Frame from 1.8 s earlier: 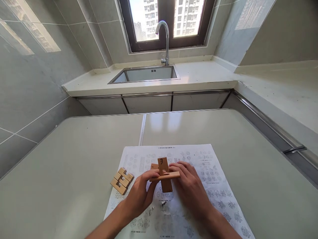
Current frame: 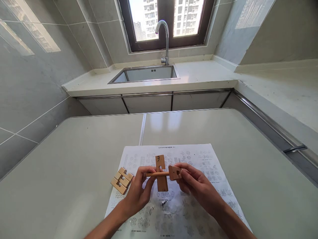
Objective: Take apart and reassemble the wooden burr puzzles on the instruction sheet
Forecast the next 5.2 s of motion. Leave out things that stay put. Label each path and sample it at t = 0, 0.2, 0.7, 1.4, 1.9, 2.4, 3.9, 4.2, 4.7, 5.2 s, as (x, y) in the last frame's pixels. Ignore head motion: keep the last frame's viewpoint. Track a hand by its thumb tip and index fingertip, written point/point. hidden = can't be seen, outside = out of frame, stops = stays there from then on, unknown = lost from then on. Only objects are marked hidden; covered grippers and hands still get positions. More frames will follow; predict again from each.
reddish-brown flat-slat burr puzzle: (161, 173) (160, 172) (164, 177) (164, 183) (165, 186) (164, 186) (204, 148) (205, 149) stops
reddish-brown notched wooden slat: (175, 173) (172, 172) (169, 178) (167, 183) (160, 189) (158, 190) hidden hidden hidden hidden
left hand: (153, 178)/(155, 173) (152, 177)/(154, 172) (153, 181)/(158, 177) (167, 205)/(158, 165) (170, 212)/(161, 164) (171, 213)/(162, 166) (167, 188)/(165, 168) (166, 187)/(167, 170) (166, 188)/(170, 178) (146, 186)/(148, 173)
right hand: (181, 169)/(172, 169) (180, 169)/(172, 168) (174, 173)/(168, 176) (175, 178)/(170, 180) (171, 179)/(167, 181) (170, 180)/(168, 181) (205, 153)/(207, 153) (208, 152)/(210, 155) (179, 170)/(190, 183) (172, 179)/(185, 189)

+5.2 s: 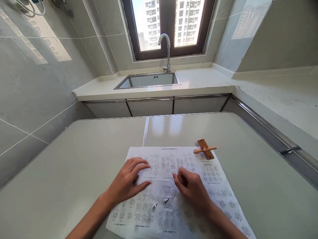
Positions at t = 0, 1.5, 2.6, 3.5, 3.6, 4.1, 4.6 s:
light wooden block burr puzzle: hidden (133, 178) (150, 176) (167, 179) (166, 178) stops
left hand: (150, 182)/(152, 169) (141, 181)/(132, 164) (156, 184)/(153, 164) (166, 194)/(164, 169) (165, 192)/(162, 167) (165, 188)/(162, 164) (168, 194)/(164, 167)
right hand: (174, 175)/(185, 185) (175, 178)/(185, 188) (176, 176)/(186, 186) (169, 188)/(176, 182) (168, 190)/(176, 183) (174, 181)/(173, 173) (172, 181)/(168, 176)

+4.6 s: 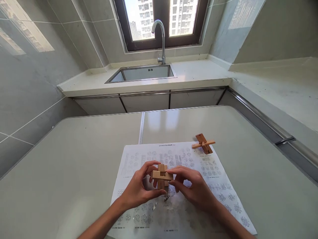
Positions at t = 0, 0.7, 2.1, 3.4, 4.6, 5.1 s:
light wooden block burr puzzle: (162, 177) (163, 178) (162, 178) (170, 207) (164, 183) (163, 184)
left hand: (167, 193)/(161, 166) (168, 199)/(163, 169) (165, 195)/(159, 166) outside/(178, 200) (166, 202)/(166, 170) (166, 201)/(167, 171)
right hand: (171, 180)/(166, 175) (172, 179)/(168, 173) (171, 197)/(174, 173) (177, 230)/(173, 192) (171, 182)/(176, 195) (171, 180)/(178, 199)

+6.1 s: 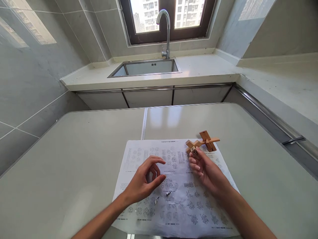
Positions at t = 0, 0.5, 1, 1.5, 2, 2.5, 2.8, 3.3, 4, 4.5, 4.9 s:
left hand: (166, 175)/(166, 166) (166, 175)/(165, 166) (166, 173)/(166, 177) (151, 158)/(149, 164) (134, 149)/(136, 151) (133, 147)/(134, 148) stops
right hand: (195, 147)/(191, 155) (196, 146)/(193, 151) (174, 168)/(177, 174) (174, 169)/(175, 174) (173, 170)/(173, 175) stops

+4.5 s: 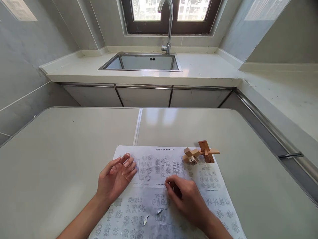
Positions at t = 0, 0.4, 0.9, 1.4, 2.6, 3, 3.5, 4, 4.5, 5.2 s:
reddish-brown flat-slat burr puzzle: (207, 152) (207, 152) (207, 152) (207, 152) (207, 152) (207, 152) (207, 151) (219, 153) (175, 177) (160, 180)
left hand: (123, 159)/(124, 160) (124, 160)/(124, 161) (123, 160)/(124, 161) (123, 160)/(125, 158) (122, 160)/(135, 153) (123, 160)/(133, 153) (123, 160)/(132, 154) (123, 160)/(131, 155) (148, 188)/(155, 182) (154, 193)/(146, 197)
right hand: (168, 184)/(166, 190) (168, 185)/(166, 190) (168, 186)/(166, 190) (168, 186)/(166, 190) (204, 161)/(212, 149) (202, 158)/(213, 146) (205, 156)/(208, 143) (214, 161)/(224, 145) (181, 186)/(177, 175) (168, 185)/(169, 168)

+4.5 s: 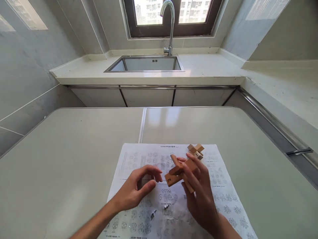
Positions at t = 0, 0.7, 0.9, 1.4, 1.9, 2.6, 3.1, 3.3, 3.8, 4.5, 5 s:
reddish-brown flat-slat burr puzzle: (180, 171) (166, 174) (166, 174) (164, 174) (164, 173) (157, 184) (158, 187) (158, 187) (160, 193) (157, 184) (153, 174)
reddish-brown notched wooden slat: hidden hidden hidden hidden hidden (155, 182) (155, 184) (154, 185) (152, 196) (173, 178) (169, 167)
left hand: (155, 180)/(161, 175) (160, 185)/(153, 190) (160, 184)/(152, 188) (158, 184)/(149, 188) (161, 187)/(151, 190) (160, 212)/(163, 166) (158, 215)/(161, 167) (158, 214)/(162, 167) (155, 210)/(162, 170) (157, 204)/(158, 162) (157, 192)/(152, 156)
right hand: (187, 179)/(184, 166) (175, 178)/(176, 161) (175, 177)/(177, 166) (171, 179)/(170, 180) (172, 180)/(171, 186) (171, 186)/(165, 185) (171, 188)/(165, 184) (171, 187)/(166, 188) (171, 184)/(167, 188) (182, 174)/(178, 177) (178, 170)/(177, 171)

